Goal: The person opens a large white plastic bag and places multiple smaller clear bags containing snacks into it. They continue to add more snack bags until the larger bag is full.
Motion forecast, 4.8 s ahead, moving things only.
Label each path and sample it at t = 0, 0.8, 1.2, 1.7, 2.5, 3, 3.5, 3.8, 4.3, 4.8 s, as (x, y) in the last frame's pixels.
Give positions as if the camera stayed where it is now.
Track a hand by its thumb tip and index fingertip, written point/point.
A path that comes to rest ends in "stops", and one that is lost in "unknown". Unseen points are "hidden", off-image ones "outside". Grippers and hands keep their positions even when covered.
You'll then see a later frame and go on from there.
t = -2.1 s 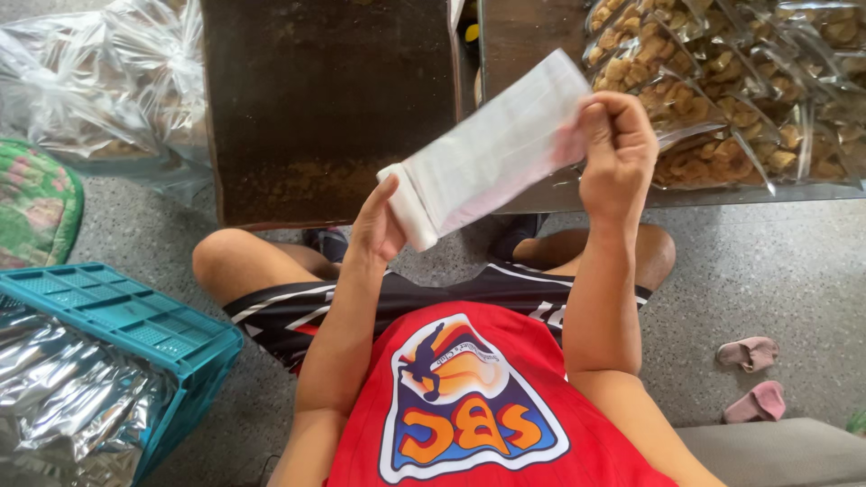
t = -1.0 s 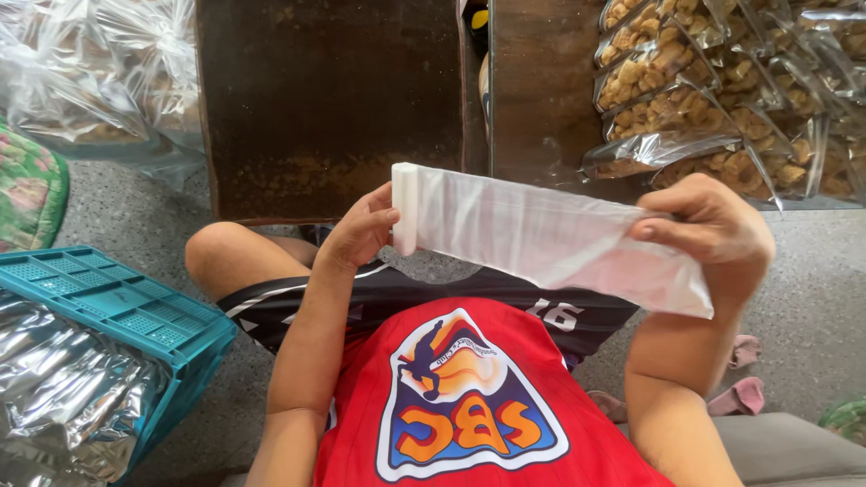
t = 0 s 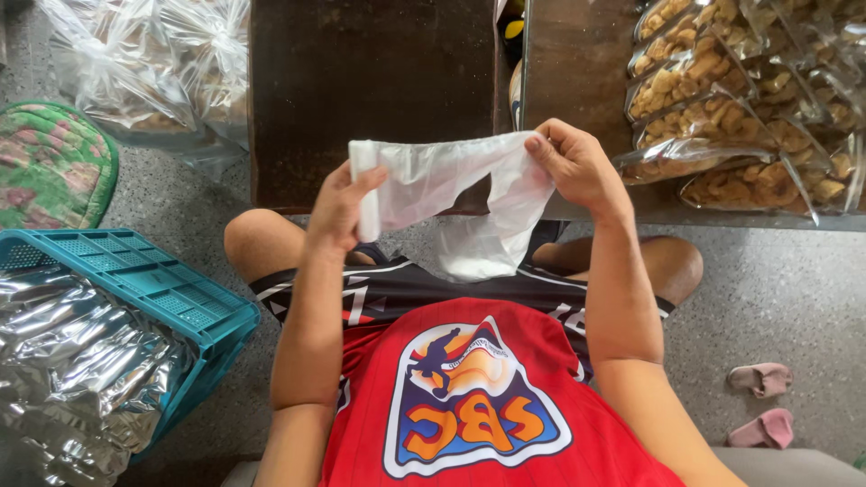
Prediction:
roll of white plastic bags: (364, 189) (398, 167) (409, 171) (81, 134) outside outside hidden hidden hidden hidden
large white plastic bag: (501, 196) (498, 198) (530, 194) (515, 148) (504, 174) (566, 72) outside (621, 21) (451, 43) (451, 100)
left hand: (385, 175)/(388, 165) (403, 137)/(417, 133) (425, 147)/(430, 139) (158, 94)/(147, 88) outside outside outside outside (419, 185)/(363, 117) (356, 104)/(387, 102)
right hand: (531, 140)/(531, 154) (564, 121)/(559, 129) (650, 136)/(625, 151) (631, 129)/(645, 102) (565, 161)/(548, 147) (634, 23)/(641, 10) (656, 44)/(666, 36) (696, 24)/(700, 2) outside (507, 136)/(507, 103)

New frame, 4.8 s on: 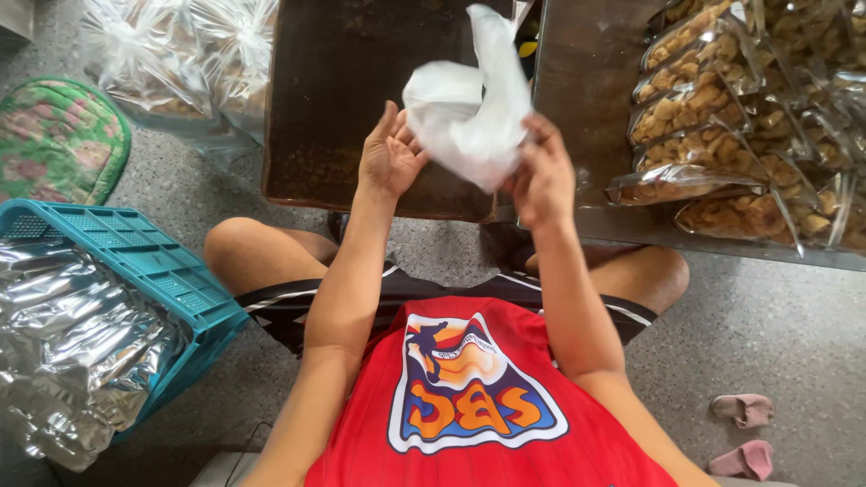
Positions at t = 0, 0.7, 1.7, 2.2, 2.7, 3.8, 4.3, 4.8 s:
large white plastic bag: (476, 111) (420, 167) (478, 198) (534, 222) (600, 262) (551, 229) (409, 127) (442, 62)
left hand: (385, 108)/(412, 109) (393, 224)/(392, 214) (284, 197)/(263, 193) (427, 221)/(402, 127) (571, 249)/(558, 241) (451, 236)/(423, 174) (303, 57)/(313, 47) (281, 29)/(279, 11)
right hand: (527, 149)/(529, 118) (438, 159)/(436, 145) (714, 115)/(718, 107) (703, 143)/(700, 137) (698, 200)/(707, 182) (632, 162)/(603, 163) unknown

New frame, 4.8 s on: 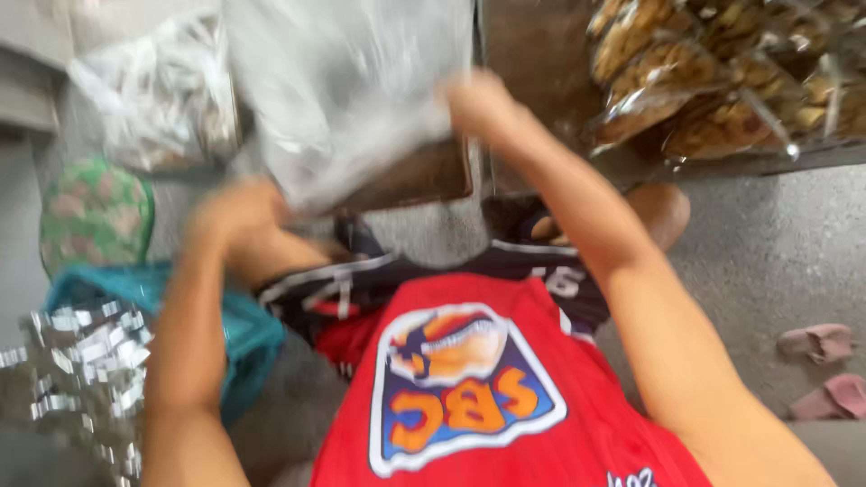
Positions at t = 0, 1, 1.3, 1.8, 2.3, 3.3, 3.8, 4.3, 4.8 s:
large white plastic bag: (355, 88) (332, 131) (339, 164) (315, 186) (423, 197) (409, 176) (432, 200) (403, 229) (402, 215)
left hand: (197, 103)/(191, 86) (261, 205)/(265, 204) (275, 285)/(251, 251) (169, 288)/(183, 277) (290, 271)/(307, 256) (203, 189)/(229, 174) (319, 277)/(330, 270) (287, 308)/(307, 282) (241, 270)/(273, 279)
right hand: (472, 42)/outside (459, 186)/(454, 157) (483, 184)/(475, 174) (495, 200)/(474, 172) (560, 164)/(545, 151) (526, 239)/(515, 223) (576, 164)/(547, 146) (548, 181)/(529, 174) (537, 155)/(550, 156)

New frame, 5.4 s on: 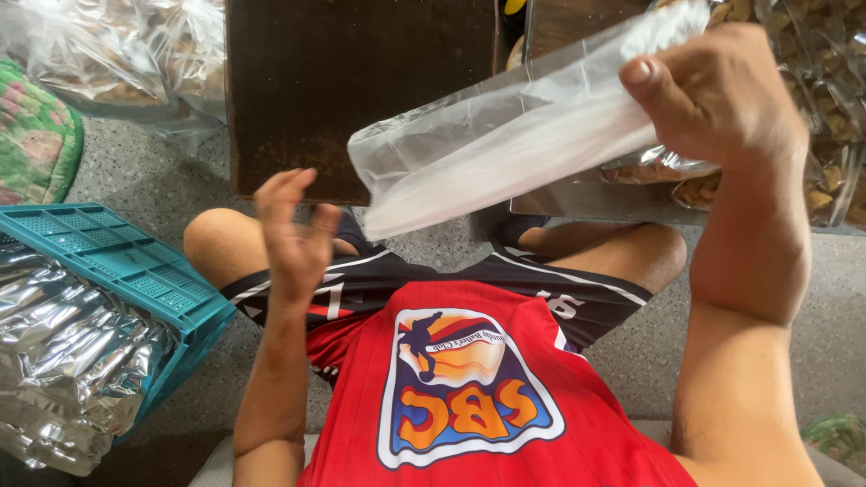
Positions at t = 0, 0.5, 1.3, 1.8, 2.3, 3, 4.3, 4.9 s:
large white plastic bag: (514, 133) (528, 101) (474, 110) (456, 94) (470, 105) (468, 104) (475, 55) (451, 97)
left hand: (339, 210)/(311, 175) (479, 151)/(468, 113) (418, 126)/(407, 91) (383, 103)/(364, 75) (398, 132)/(374, 77) (383, 113)/(385, 60) (388, 105)/(379, 41) (356, 119)/(349, 64)
right hand: (639, 68)/(667, 113) (672, 18)/outside (548, 88)/(581, 24) (546, 76)/(579, 9) (541, 84)/(590, 33) (516, 100)/(584, 36) (519, 112)/(574, 33) (509, 112)/(559, 34)

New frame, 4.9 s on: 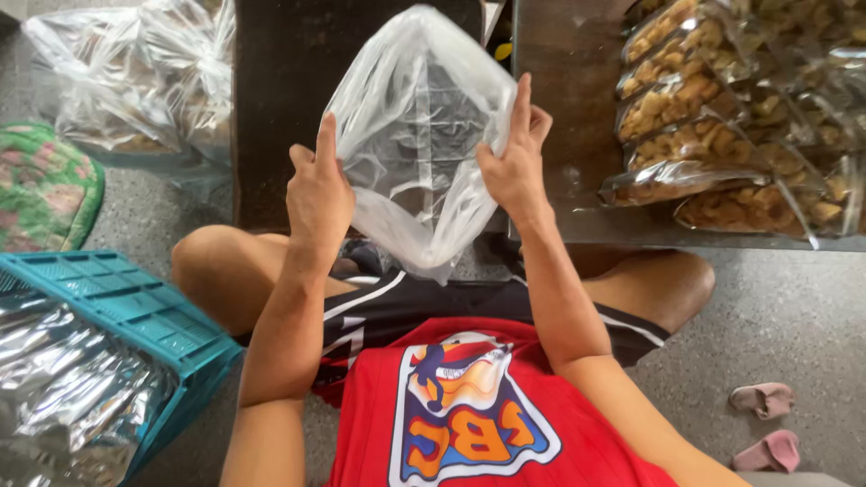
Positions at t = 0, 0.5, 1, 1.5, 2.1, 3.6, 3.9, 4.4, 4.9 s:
large white plastic bag: (422, 138) (406, 128) (439, 122) (465, 112) (415, 129) (371, 129) (372, 124) (377, 125) (386, 118)
clear foil-backed snack bag: (677, 181) (677, 181) (677, 181) (703, 183) (651, 184) (358, 116) (346, 80) (356, 98) (369, 71)
left hand: (333, 160)/(322, 108) (327, 161)/(312, 114) (370, 155)/(318, 113) (520, 166)/(515, 165) (356, 109)/(314, 77) (407, 184)/(421, 165) (404, 190)/(421, 173) (398, 195)/(417, 180) (396, 194)/(423, 174)
right hand: (487, 142)/(529, 67) (491, 141)/(529, 72) (501, 157)/(553, 105) (643, 207)/(726, 204) (603, 204)/(655, 172) (379, 131)/(355, 83) (369, 107)/(342, 39) (386, 111)/(357, 69) (395, 88)/(373, 41)

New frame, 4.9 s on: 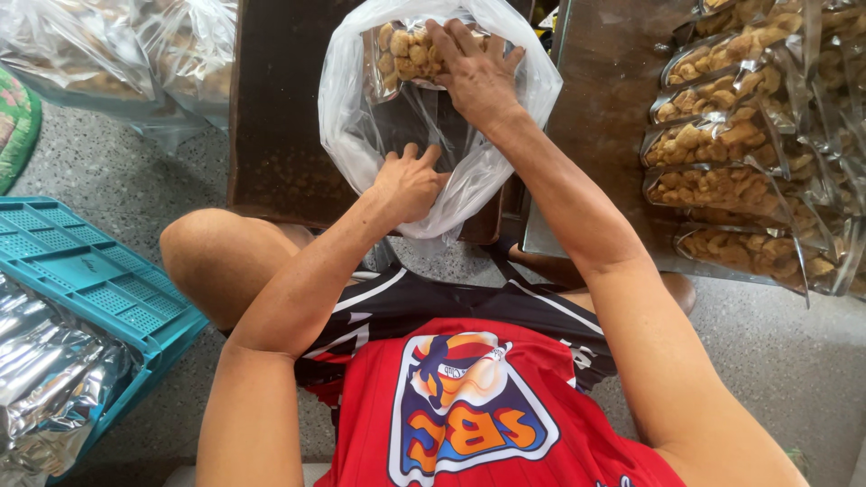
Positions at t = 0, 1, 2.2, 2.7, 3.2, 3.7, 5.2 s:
large white plastic bag: (436, 115) (492, 95) (492, 95) (439, 108) (430, 85) (428, 99) (508, 69)
clear foil-backed snack bag: (419, 57) (432, 36) stops
clear foil-backed snack bag: (713, 188) (713, 188) (714, 208) (484, 44) (403, 62) (408, 67) (516, 69)
left hand: (426, 194)/(455, 178) (560, 185)/(575, 176) (737, 198)/(759, 189) (425, 106)/(414, 75) (468, 176)/(480, 146) (463, 164)/(453, 162) (716, 187)/(733, 163)
right hand: (441, 80)/(432, 25) (661, 177)/(679, 154) (678, 209)/(761, 214) (502, 102)/(544, 17) (415, 99)/(410, 23) (419, 106)/(417, 29) (686, 164)/(725, 174)

